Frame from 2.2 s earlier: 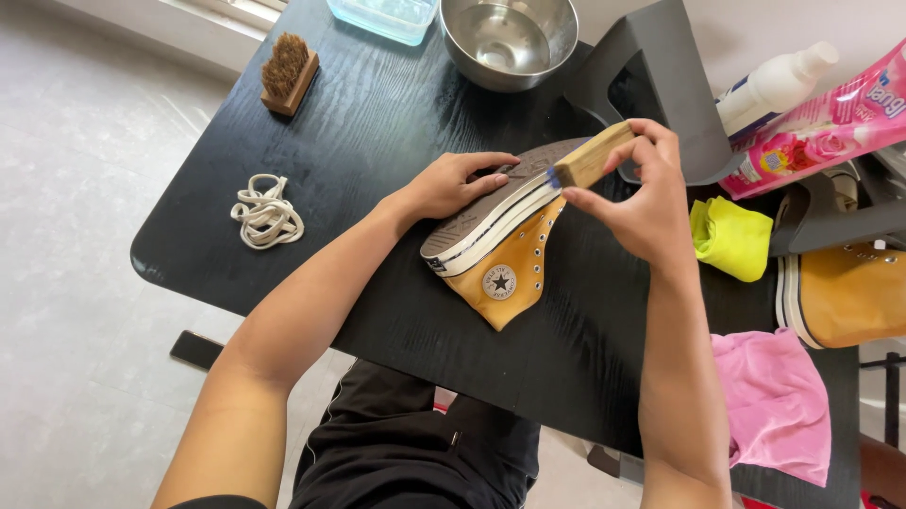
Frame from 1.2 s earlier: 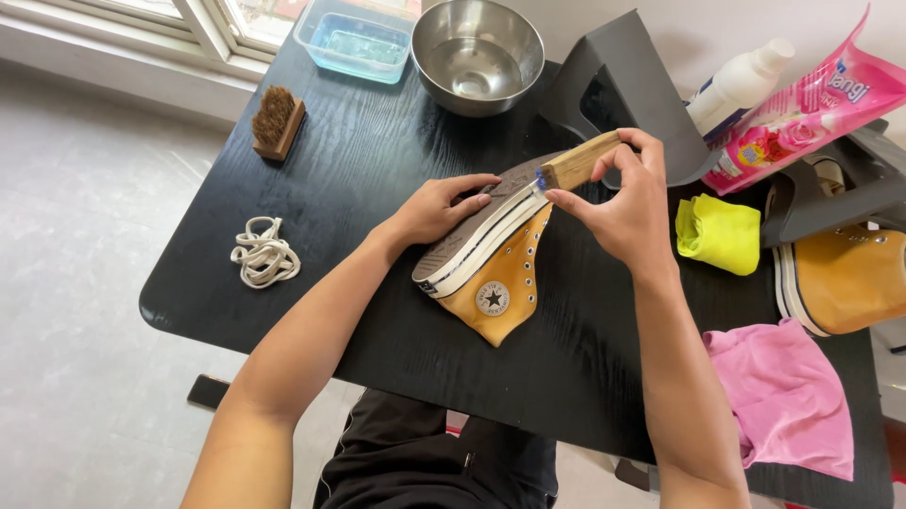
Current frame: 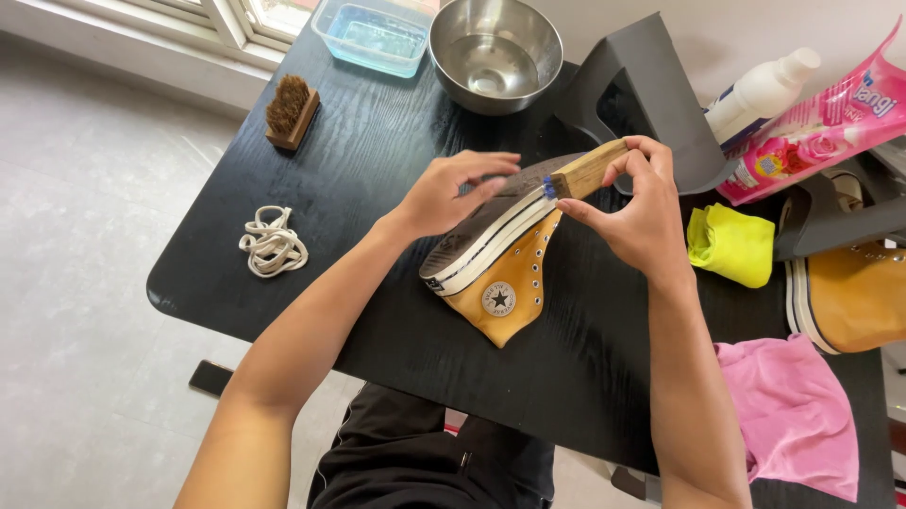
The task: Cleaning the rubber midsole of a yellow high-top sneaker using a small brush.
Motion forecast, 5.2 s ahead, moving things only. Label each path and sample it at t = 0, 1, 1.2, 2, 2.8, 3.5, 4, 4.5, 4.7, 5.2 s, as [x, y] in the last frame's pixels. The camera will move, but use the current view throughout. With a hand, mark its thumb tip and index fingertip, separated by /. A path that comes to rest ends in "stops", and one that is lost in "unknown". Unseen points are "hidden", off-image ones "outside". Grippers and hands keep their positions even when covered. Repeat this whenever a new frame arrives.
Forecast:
wooden brush with blue bristles: [589, 170] [586, 169] [585, 169] [588, 168] [551, 182] [483, 242] [494, 229] [484, 241] [456, 269] [454, 279]
left hand: [504, 183]/[520, 168] [739, 395]/[779, 399] [675, 407]/[711, 409] [645, 415]/[693, 415] [473, 132]/[493, 137] [491, 186]/[506, 175] stops
right hand: [559, 204]/[612, 188] [560, 204]/[611, 180] [564, 203]/[606, 183] [570, 200]/[611, 179] [527, 230]/[572, 191] [468, 304]/[504, 247] [470, 271]/[518, 239] [452, 278]/[509, 244] [436, 312]/[473, 262] [435, 328]/[475, 264]

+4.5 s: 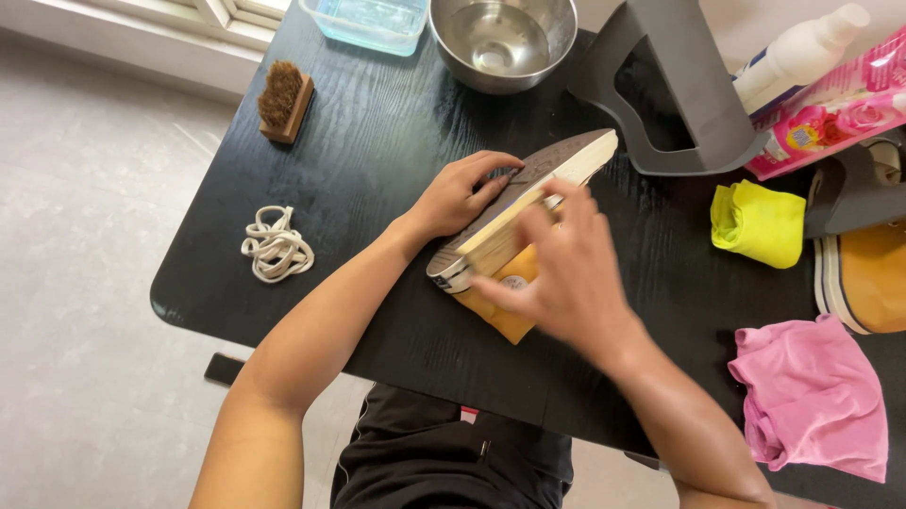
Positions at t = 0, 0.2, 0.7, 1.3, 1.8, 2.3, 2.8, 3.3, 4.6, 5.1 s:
wooden brush with blue bristles: [504, 240] [475, 271] [473, 281] [547, 225] [529, 232] [547, 213] [571, 198] [583, 180] [589, 174] [551, 217]
right hand: [472, 280]/[532, 243] [456, 317]/[494, 263] [455, 333]/[496, 265] [515, 266]/[570, 231] [503, 280]/[554, 241] [520, 251]/[571, 218] [540, 239]/[593, 202] [547, 217]/[604, 182] [558, 218]/[611, 184] [526, 269]/[571, 221]

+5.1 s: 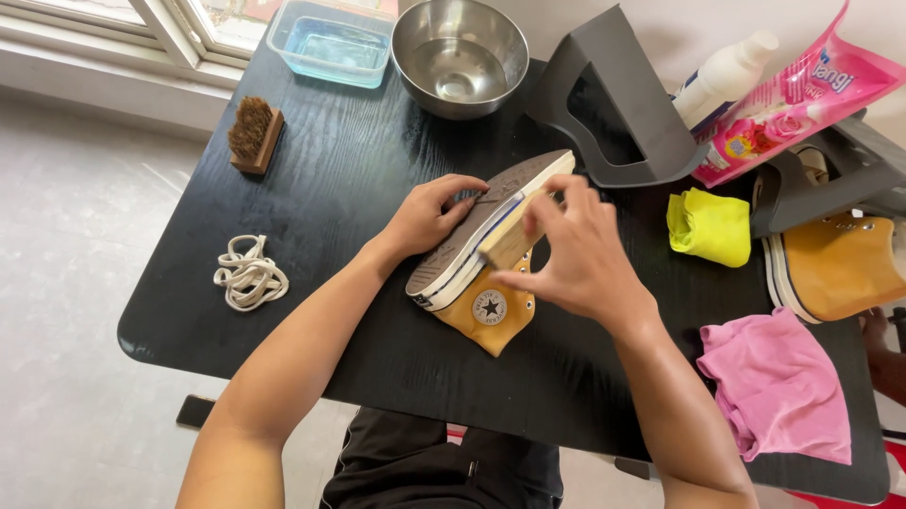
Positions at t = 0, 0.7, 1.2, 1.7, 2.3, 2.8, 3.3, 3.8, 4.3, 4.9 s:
wooden brush with blue bristles: [517, 232] [475, 265] [451, 302] [464, 290] [466, 291] [427, 325] [482, 276] [589, 157] [597, 152] [583, 158]
left hand: [468, 200]/[486, 186] [470, 199]/[486, 186] [469, 200]/[486, 186] [469, 200]/[487, 186] [471, 201]/[487, 189] [470, 201]/[487, 189] [469, 202]/[487, 191] [470, 201]/[488, 189] [489, 221]/[495, 187] [487, 225]/[494, 186]
right hand: [497, 282]/[536, 234] [456, 319]/[497, 267] [444, 358]/[466, 292] [459, 347]/[483, 281] [450, 346]/[485, 271] [422, 374]/[436, 319] [475, 319]/[503, 258] [561, 189]/[604, 140] [574, 185]/[607, 136] [563, 188]/[599, 141]

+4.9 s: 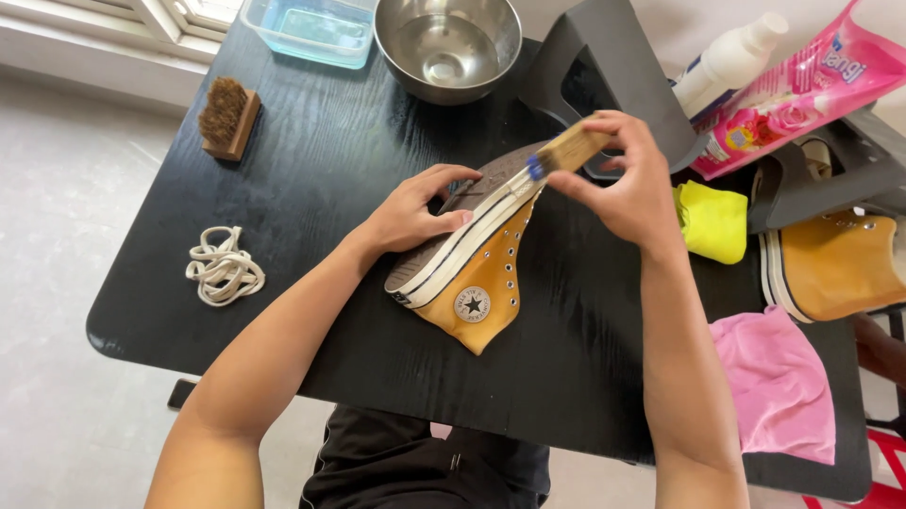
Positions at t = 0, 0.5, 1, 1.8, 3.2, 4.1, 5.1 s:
yellow high-top sneaker: [474, 256] [476, 255] [475, 257] [474, 253] [455, 264] stops
wooden brush with blue bristles: [571, 148] [577, 146] [551, 164] [589, 145] [575, 157] [564, 163] [563, 149]
left hand: [469, 218]/[478, 176] [472, 219]/[479, 174] [470, 217]/[479, 173] [463, 214]/[476, 178] [445, 229]/[455, 184] [450, 225]/[474, 180] [446, 221]/[474, 182]
right hand: [549, 181]/[589, 130] [551, 175]/[596, 129] [523, 204]/[569, 149] [607, 151]/[602, 130] [591, 164]/[595, 139] [556, 173]/[579, 138] [568, 153]/[573, 128]

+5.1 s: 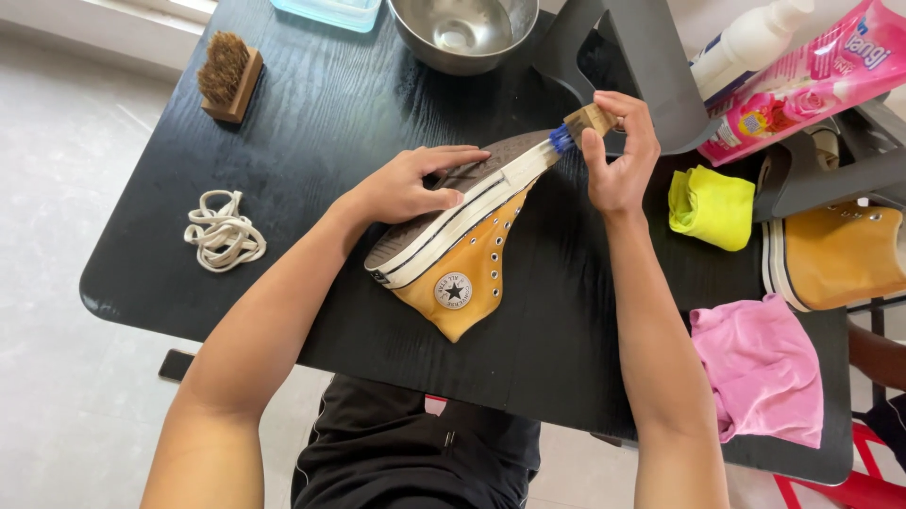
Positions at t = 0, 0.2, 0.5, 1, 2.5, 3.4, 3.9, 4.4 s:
wooden brush with blue bristles: [583, 124] [582, 124] [579, 125] [543, 155] [594, 132] [548, 157] [536, 167] [545, 157]
left hand: [458, 196]/[488, 156] [458, 195]/[488, 156] [458, 195]/[488, 156] [454, 199]/[484, 153] [452, 196]/[482, 160] [444, 206]/[472, 145] [448, 209]/[477, 155] [444, 207]/[476, 154]
right hand: [590, 128]/[593, 104] [588, 126]/[595, 106] [583, 132]/[592, 101] [513, 180]/[554, 126] [613, 137]/[604, 119] [522, 183]/[569, 139] [500, 200]/[551, 150] [520, 184]/[564, 146]

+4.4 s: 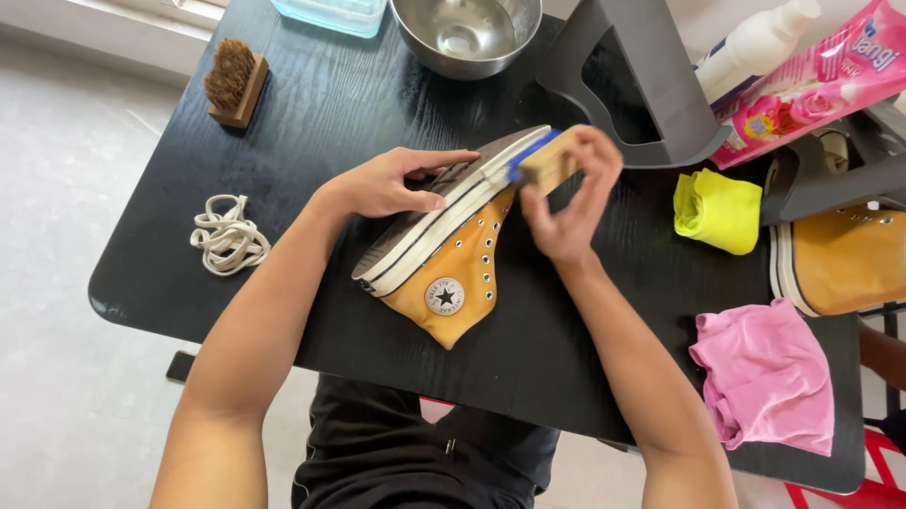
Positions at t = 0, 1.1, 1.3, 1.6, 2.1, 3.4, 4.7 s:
wooden brush with blue bristles: [546, 160] [580, 135] [581, 127] [578, 118] [582, 110] [585, 117] [591, 113]
right hand: [521, 187]/[565, 149] [603, 144]/[592, 123] [612, 127]/[591, 131] [608, 114]/[590, 116] [617, 99]/[593, 92] [611, 102]/[596, 103] [630, 105]/[606, 98]

